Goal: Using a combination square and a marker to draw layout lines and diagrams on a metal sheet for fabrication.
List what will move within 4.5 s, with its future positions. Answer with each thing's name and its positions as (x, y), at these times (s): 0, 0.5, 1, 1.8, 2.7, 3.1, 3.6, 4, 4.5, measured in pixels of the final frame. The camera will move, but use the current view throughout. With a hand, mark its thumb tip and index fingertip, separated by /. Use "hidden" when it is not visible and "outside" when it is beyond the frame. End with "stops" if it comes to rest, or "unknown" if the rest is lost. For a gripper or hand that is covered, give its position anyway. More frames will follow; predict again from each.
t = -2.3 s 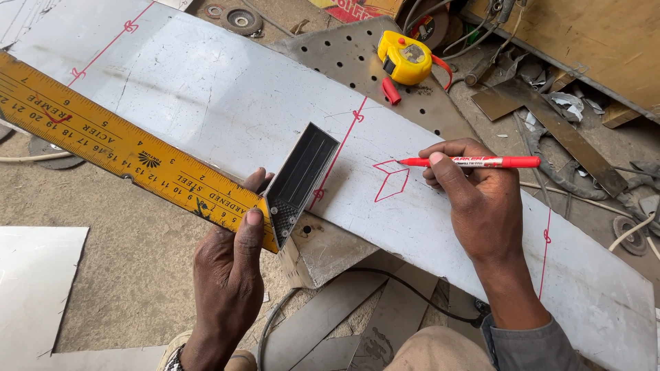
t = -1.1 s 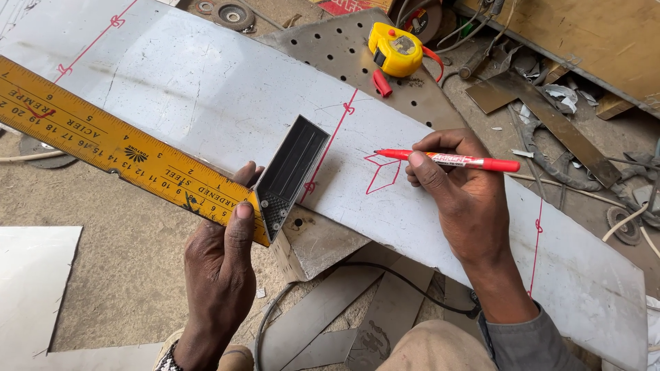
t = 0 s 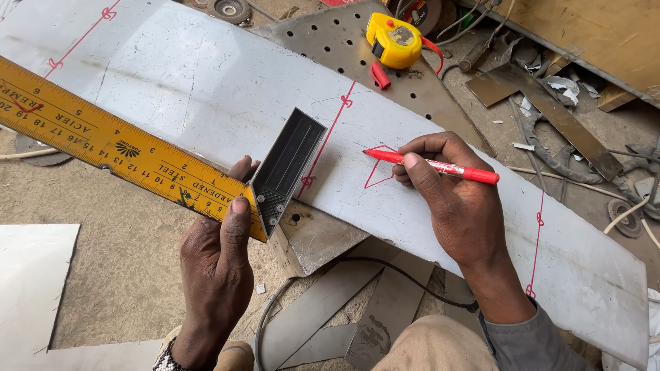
red marker pen: (431, 165) (429, 168) (425, 176) (425, 182) (439, 185) (481, 160) (481, 154) (467, 164) (465, 164)
right hand: (409, 158)/(403, 158) (406, 162)/(402, 162) (402, 170)/(396, 170) (403, 176)/(395, 177) (417, 179)/(409, 183) (463, 148)/(456, 146) (432, 161)/(426, 161) (420, 165)/(420, 171) (419, 165)/(419, 173)

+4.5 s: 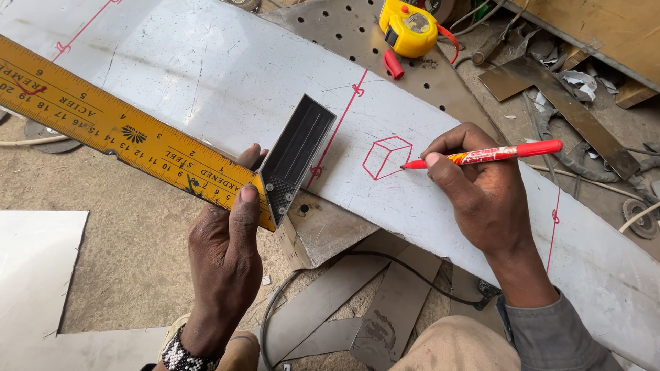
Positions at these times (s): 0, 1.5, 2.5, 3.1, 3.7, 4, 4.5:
red marker pen: (482, 156) (500, 148) (485, 138) (482, 143) (487, 147) (486, 139) (479, 133)
right hand: (433, 157)/(432, 165) (458, 143)/(465, 135) (433, 138)/(426, 148) (429, 143)/(424, 154) (433, 149)/(433, 162) (435, 136)/(435, 137) (425, 128)/(423, 132)

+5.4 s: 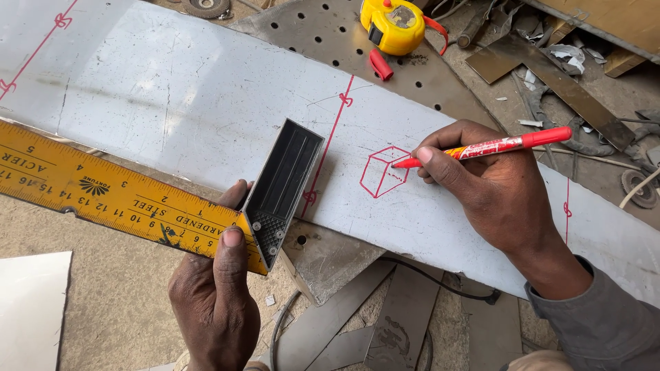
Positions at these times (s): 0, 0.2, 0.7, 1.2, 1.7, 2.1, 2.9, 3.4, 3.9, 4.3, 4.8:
red marker pen: (482, 149) (482, 150) (472, 156) (444, 158) (453, 153) (468, 145) (491, 135) (475, 148) (477, 151) (477, 153) (475, 156)
right hand: (424, 153)/(420, 157) (424, 156)/(420, 160) (409, 162)/(412, 162) (386, 169)/(386, 177) (396, 165)/(396, 172) (412, 157)/(411, 165) (441, 130)/(429, 135) (429, 140)/(421, 149) (427, 144)/(414, 155) (426, 147)/(414, 160) (425, 151)/(415, 163)

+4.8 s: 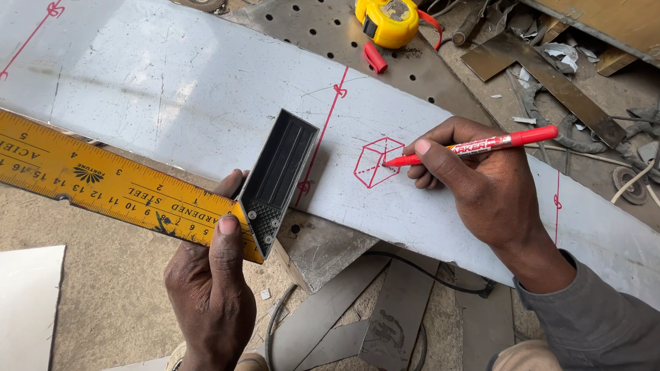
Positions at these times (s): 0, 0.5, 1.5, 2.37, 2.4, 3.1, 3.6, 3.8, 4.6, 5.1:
red marker pen: (470, 147) (471, 149) (483, 142) (504, 111) (505, 111) (474, 111) (453, 122) (446, 124) (443, 128) (441, 129)
right hand: (421, 143)/(411, 155) (422, 144)/(413, 157) (435, 134)/(432, 140) (457, 119)/(440, 121) (455, 119)/(440, 120) (419, 122)/(406, 109) (394, 128)/(389, 131) (388, 135)/(388, 141) (385, 138)/(386, 143) (381, 139)/(383, 144)

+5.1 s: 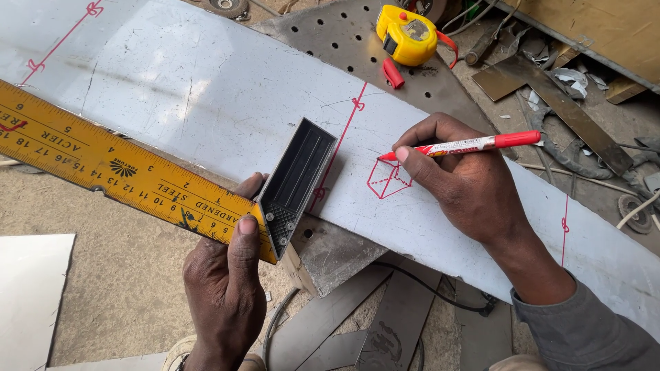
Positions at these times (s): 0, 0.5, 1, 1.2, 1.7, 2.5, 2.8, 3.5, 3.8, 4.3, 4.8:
red marker pen: (459, 147) (469, 139) (488, 128) (489, 126) (485, 128) (487, 127) (490, 131) (462, 146) (460, 146) (462, 145) (474, 140)
right hand: (400, 153)/(402, 158) (410, 144)/(403, 144) (436, 125)/(423, 141) (438, 124)/(425, 142) (436, 125)/(420, 146) (437, 127)/(424, 145) (435, 126)/(424, 136) (406, 149)/(405, 156) (404, 148)/(407, 157) (408, 144)/(407, 154) (418, 139)/(417, 146)

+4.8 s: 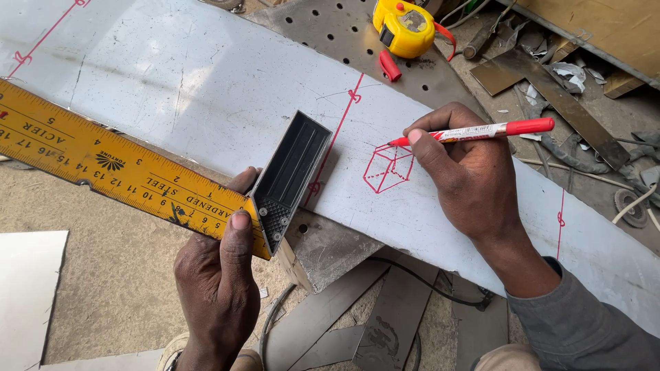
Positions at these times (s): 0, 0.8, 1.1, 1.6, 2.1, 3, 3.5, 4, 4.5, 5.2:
red marker pen: (471, 133) (484, 129) (485, 129) (463, 136) (457, 137) (443, 146) (445, 145) (449, 140) (454, 133) (460, 127)
right hand: (414, 132)/(413, 140) (428, 131)/(425, 137) (427, 131)/(425, 139) (405, 135)/(405, 144) (400, 140)/(398, 145) (385, 157)/(378, 164) (387, 153)/(377, 160) (392, 146)/(382, 155) (398, 137)/(392, 146) (405, 128)/(402, 143)

